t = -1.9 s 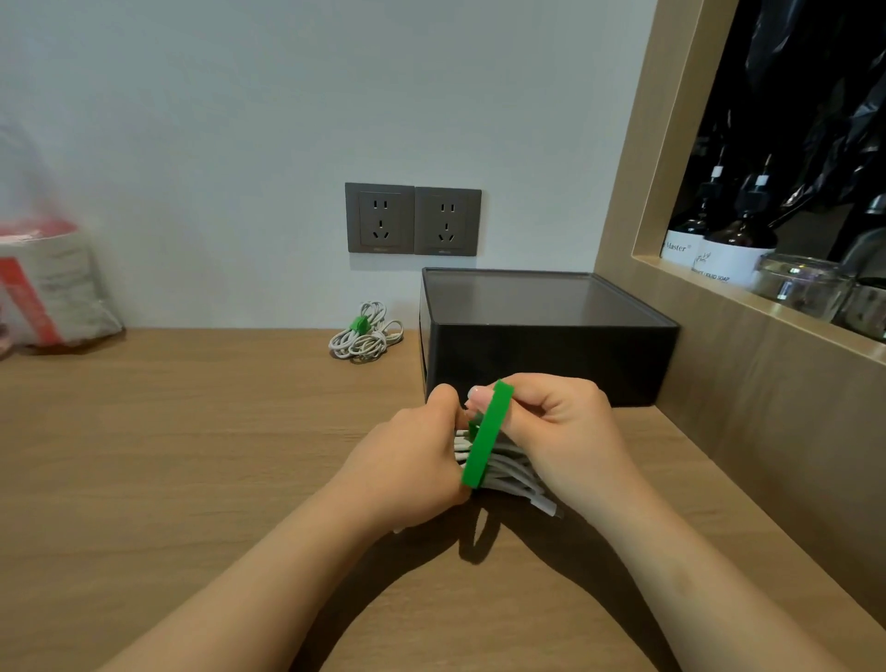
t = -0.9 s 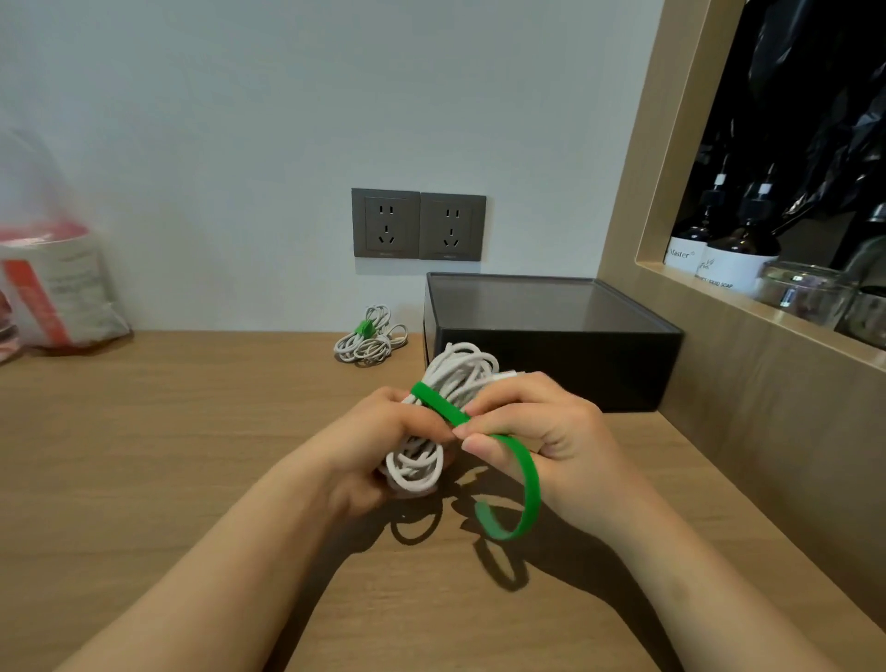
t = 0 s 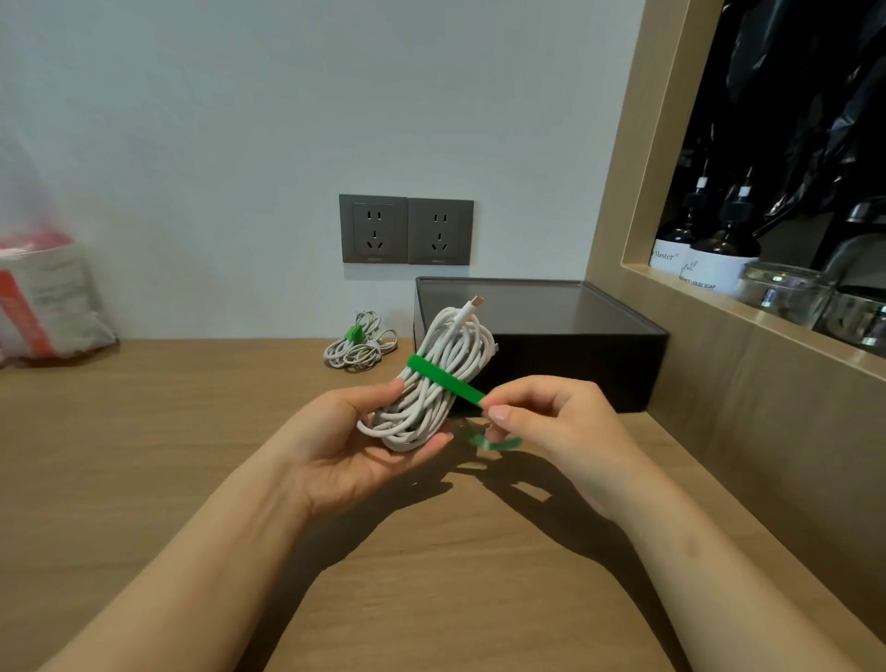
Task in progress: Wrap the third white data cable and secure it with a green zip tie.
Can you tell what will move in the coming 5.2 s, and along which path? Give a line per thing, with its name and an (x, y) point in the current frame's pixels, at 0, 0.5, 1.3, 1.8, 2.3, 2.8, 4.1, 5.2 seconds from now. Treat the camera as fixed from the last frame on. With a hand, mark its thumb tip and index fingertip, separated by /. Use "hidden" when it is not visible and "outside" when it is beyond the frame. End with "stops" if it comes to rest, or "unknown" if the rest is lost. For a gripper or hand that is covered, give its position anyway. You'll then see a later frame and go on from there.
large white cable bundle: (431, 378) (436, 366) (480, 370) (486, 379) (455, 360) (462, 361) (466, 397) (341, 386)
green strap tie: (454, 385) (454, 375) (482, 359) (478, 368) (471, 352) (470, 353) (464, 384) (343, 382)
left hand: (411, 393)/(435, 392) (400, 356)/(428, 376) (422, 348)/(458, 388) (514, 448)/(465, 365) (453, 400)/(427, 337) (471, 404)/(445, 369) (447, 400)/(477, 429) (330, 395)/(301, 392)
right hand: (485, 406)/(471, 400) (486, 397)/(477, 403) (496, 375)/(482, 385) (494, 374)/(473, 389) (521, 355)/(507, 363) (501, 372)/(487, 373) (476, 387)/(484, 358) (476, 414)/(477, 407)

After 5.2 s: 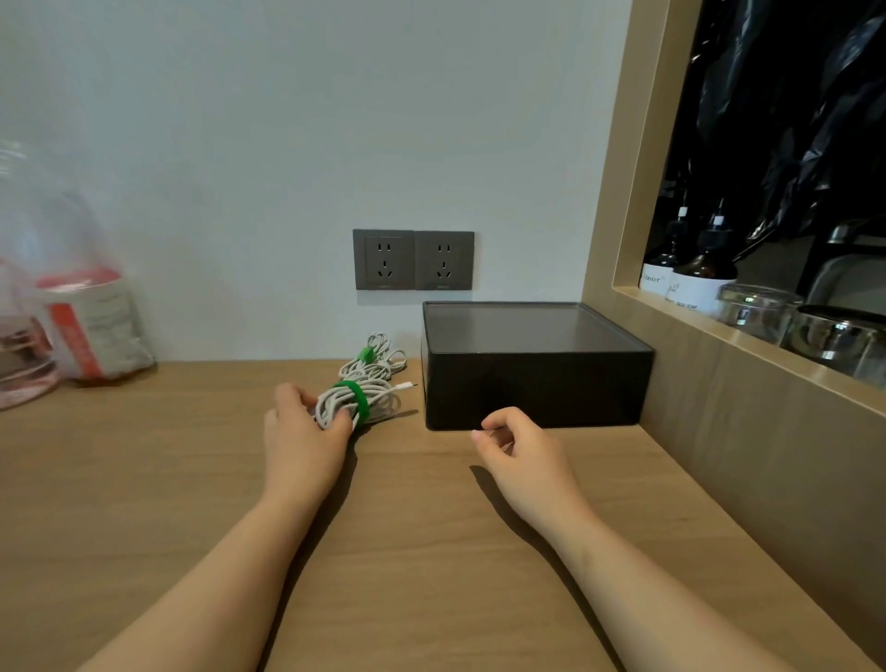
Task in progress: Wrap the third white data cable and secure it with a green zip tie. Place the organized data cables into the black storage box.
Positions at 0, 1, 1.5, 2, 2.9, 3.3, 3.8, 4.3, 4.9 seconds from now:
large white cable bundle: (354, 402) (381, 405) (469, 463) (503, 463) (512, 474) (512, 474) (512, 474) (507, 472) (452, 378)
green strap tie: (356, 399) (375, 396) (466, 450) (492, 443) (491, 446) (491, 446) (491, 446) (485, 446) (454, 342)
small white cable with green tie: (368, 356) (365, 348) (321, 416) (447, 469) (436, 471) stops
thin off-white coiled cable: (389, 364) (356, 399) (344, 413) (468, 481) stops
black storage box drawer: (425, 363) (425, 363) (425, 363) (425, 363) (415, 365) (383, 365) (346, 372) (334, 369) (334, 369)
left hand: (344, 410)/(319, 406) (390, 355)/(374, 381) (356, 443)/(358, 437) (419, 415)/(427, 393) (412, 337)/(422, 356) (359, 337)/(340, 358) (254, 357)/(253, 363) (388, 372)/(388, 361) (432, 355)/(443, 366)
right hand: (475, 426)/(477, 419) (376, 432)/(374, 392) (466, 508)/(464, 463) (502, 422)/(498, 402) (492, 367)/(487, 338) (494, 368)/(489, 339) (495, 368)/(493, 338) (488, 422)/(490, 406) (457, 357)/(473, 360)

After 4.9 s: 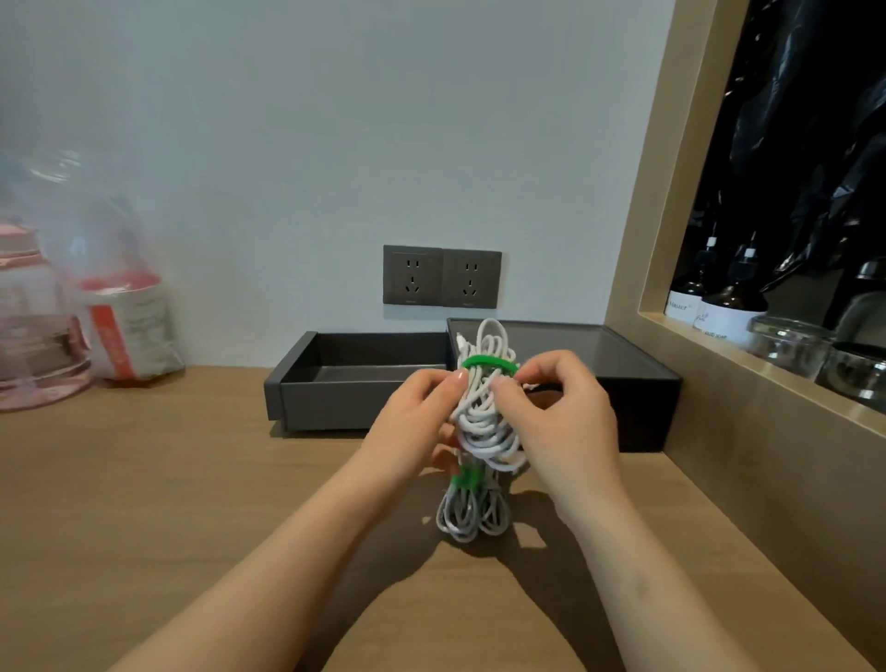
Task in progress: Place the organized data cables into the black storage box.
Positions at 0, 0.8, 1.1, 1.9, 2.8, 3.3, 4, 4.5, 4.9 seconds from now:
large white cable bundle: (487, 399) (431, 355) (438, 367) stops
green strap tie: (489, 363) (431, 341) (440, 352) (437, 361) stops
small white cable with green tie: (462, 496) (462, 496) (462, 496) (462, 496) (392, 360) (415, 373) (413, 365) (410, 355) (410, 355)
thin off-white coiled cable: (493, 506) (493, 506) (493, 506) (493, 506) (459, 477) (453, 457) (428, 348) (375, 352) (387, 353)
left hand: (469, 375)/(477, 386) (418, 355)/(414, 361) (409, 358)/(433, 337) (458, 419)/(455, 412) (389, 340)/(381, 341) (401, 367)/(395, 371) (433, 336)/(438, 341) (370, 354)/(363, 362) (327, 338)/(326, 334)
right hand: (494, 379)/(511, 382) (501, 355)/(489, 369) (502, 356)/(490, 371) (505, 418)/(495, 426) (452, 457)/(457, 431) (443, 445)/(450, 435) (450, 345)/(438, 348) (458, 363)/(452, 367) (458, 365)/(453, 365)

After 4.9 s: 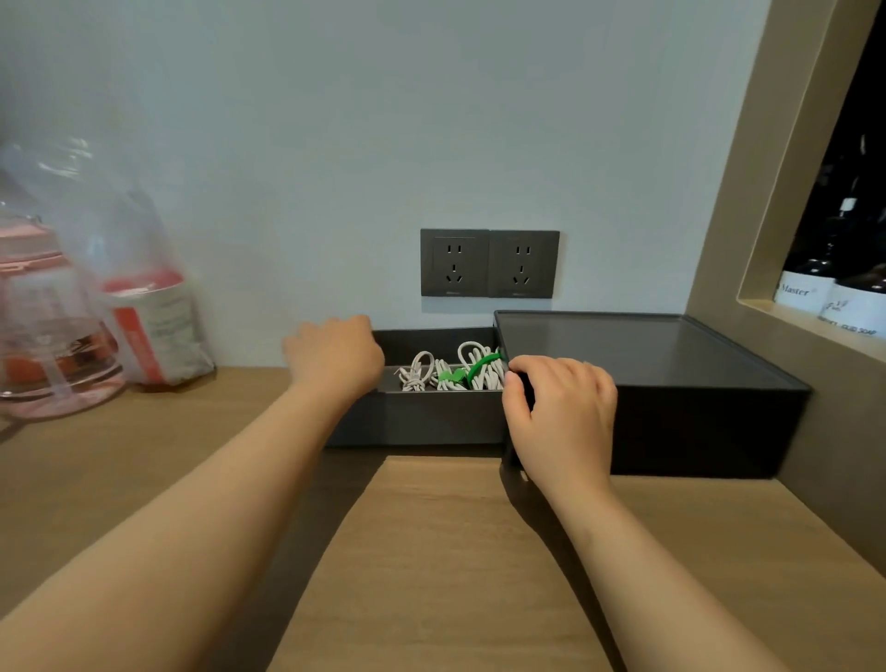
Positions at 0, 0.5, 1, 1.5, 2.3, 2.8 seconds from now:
black storage box drawer: (408, 391) (413, 388) (414, 381) (418, 382) (496, 388) (501, 390)
left hand: (358, 339)/(358, 333) (321, 368)/(338, 358) (333, 363)/(337, 343) (347, 369)/(339, 343) (498, 375)/(519, 378) (493, 384)/(515, 370)
right hand: (512, 373)/(505, 371) (515, 385)/(510, 372) (530, 386)/(519, 380) (529, 384)/(517, 378) (550, 377)/(529, 358) (547, 378)/(531, 362)

